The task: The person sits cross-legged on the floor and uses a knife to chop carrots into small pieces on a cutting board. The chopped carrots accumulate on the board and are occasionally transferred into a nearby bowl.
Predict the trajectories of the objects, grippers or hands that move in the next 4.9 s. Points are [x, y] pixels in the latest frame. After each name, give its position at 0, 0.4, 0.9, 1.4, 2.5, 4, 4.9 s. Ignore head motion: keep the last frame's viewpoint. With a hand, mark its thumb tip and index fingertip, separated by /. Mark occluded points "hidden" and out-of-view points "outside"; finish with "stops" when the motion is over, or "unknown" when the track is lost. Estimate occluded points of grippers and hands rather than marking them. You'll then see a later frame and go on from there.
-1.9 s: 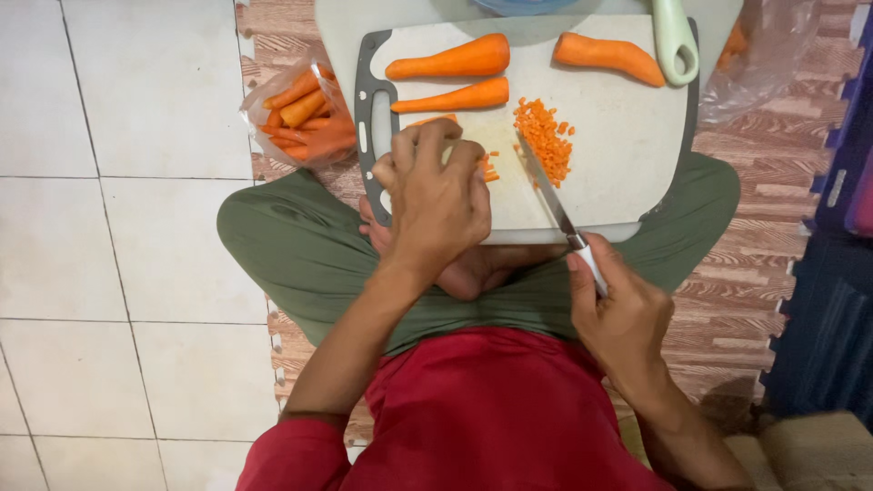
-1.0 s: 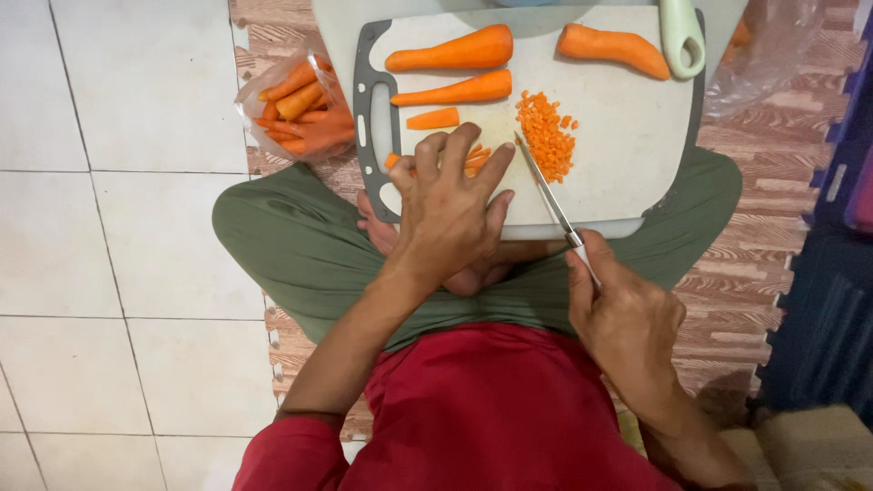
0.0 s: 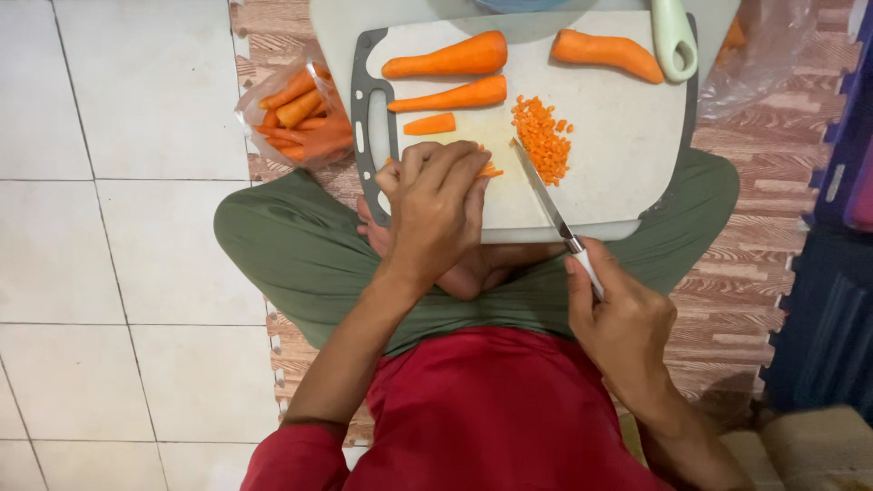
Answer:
white-handled kitchen knife: [561, 225] [574, 218] [583, 219] [590, 212] [581, 216] [538, 214] [535, 212]
left hand: [483, 173]/[488, 156] [514, 156]/[519, 146] [511, 154]/[534, 124] [538, 171]/[555, 173] [486, 198]/[482, 144] [477, 163]/[479, 148] [471, 180]/[467, 156]
right hand: [572, 263]/[575, 248] [590, 263]/[601, 243] [599, 256]/[610, 239] [609, 252]/[619, 236] [592, 258]/[605, 233] [551, 250]/[561, 223] [549, 250]/[558, 224]

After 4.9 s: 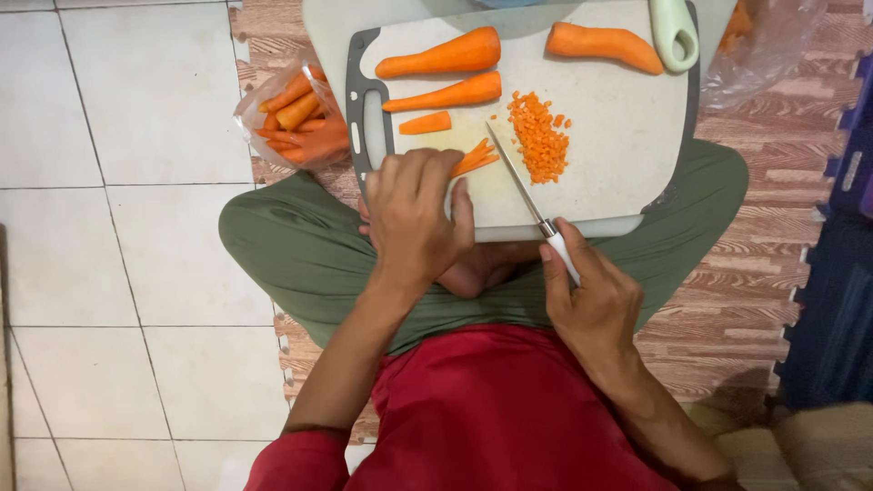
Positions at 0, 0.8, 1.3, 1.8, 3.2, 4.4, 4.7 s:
white-handled kitchen knife: [533, 210] [529, 210] [539, 206] [527, 210] [525, 206] [516, 199] [525, 198]
bunch of thin carrot sticks: [472, 160] [480, 154] stops
left hand: [467, 179]/[462, 154] [483, 161]/[476, 143] [483, 159]/[483, 147] stops
right hand: [548, 248]/[557, 222] [543, 251]/[553, 223] [549, 248]/[556, 215] [542, 256]/[546, 225] [538, 248]/[544, 217] [529, 236]/[531, 204] [539, 239]/[545, 207]

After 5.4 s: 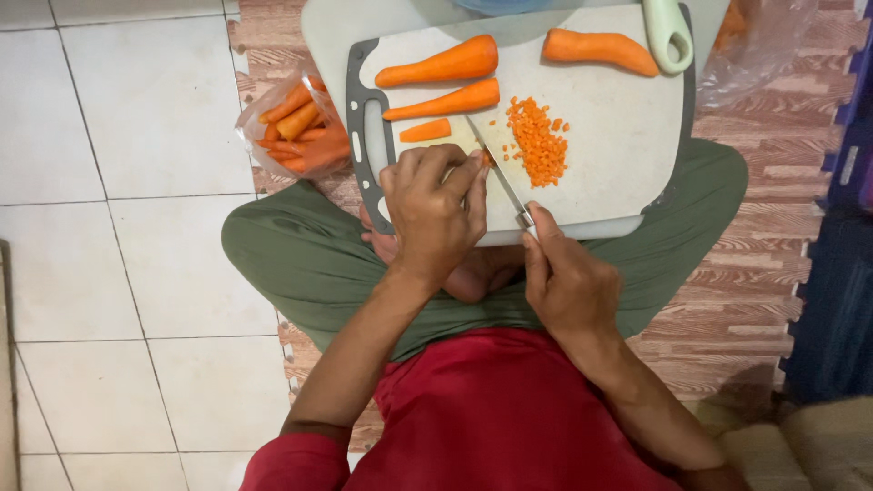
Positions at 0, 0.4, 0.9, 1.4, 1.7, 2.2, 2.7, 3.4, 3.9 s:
bunch of thin carrot sticks: [484, 160] [482, 160] [482, 159] [475, 168] [481, 163] [480, 162] [476, 163] [475, 162] [467, 172]
left hand: [484, 165]/[483, 163] [482, 163]/[483, 163] [482, 164]/[484, 160] [490, 176]/[474, 150] [483, 170]/[478, 161] [481, 167]/[481, 167] [479, 168]/[477, 170] [478, 169]/[478, 167] [486, 186]/[470, 156]
right hand: [530, 237]/[532, 206] [534, 251]/[538, 222] [525, 239]/[527, 208] [525, 239]/[526, 206] [524, 239]/[526, 205] [533, 251]/[535, 220] [530, 239]/[532, 209] [520, 239]/[521, 207] [520, 237]/[521, 205]

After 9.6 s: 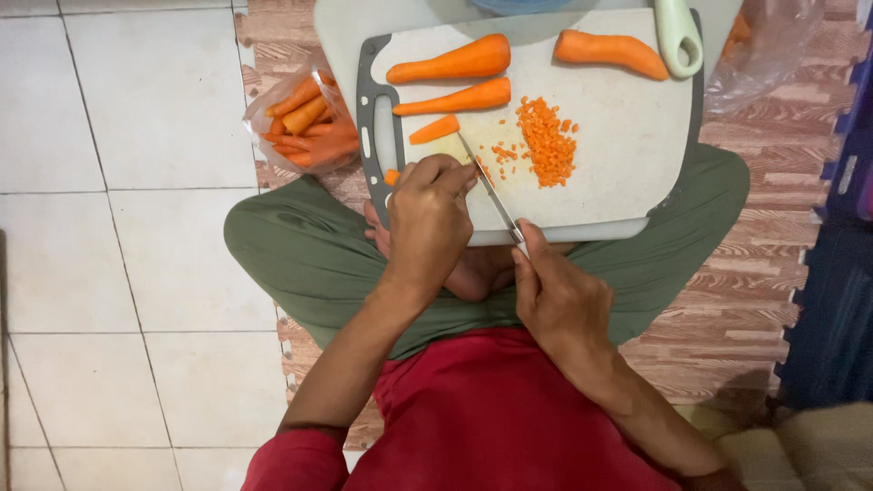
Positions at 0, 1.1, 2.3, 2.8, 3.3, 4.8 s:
left hand: [467, 176]/[475, 171] [463, 181]/[461, 181] stops

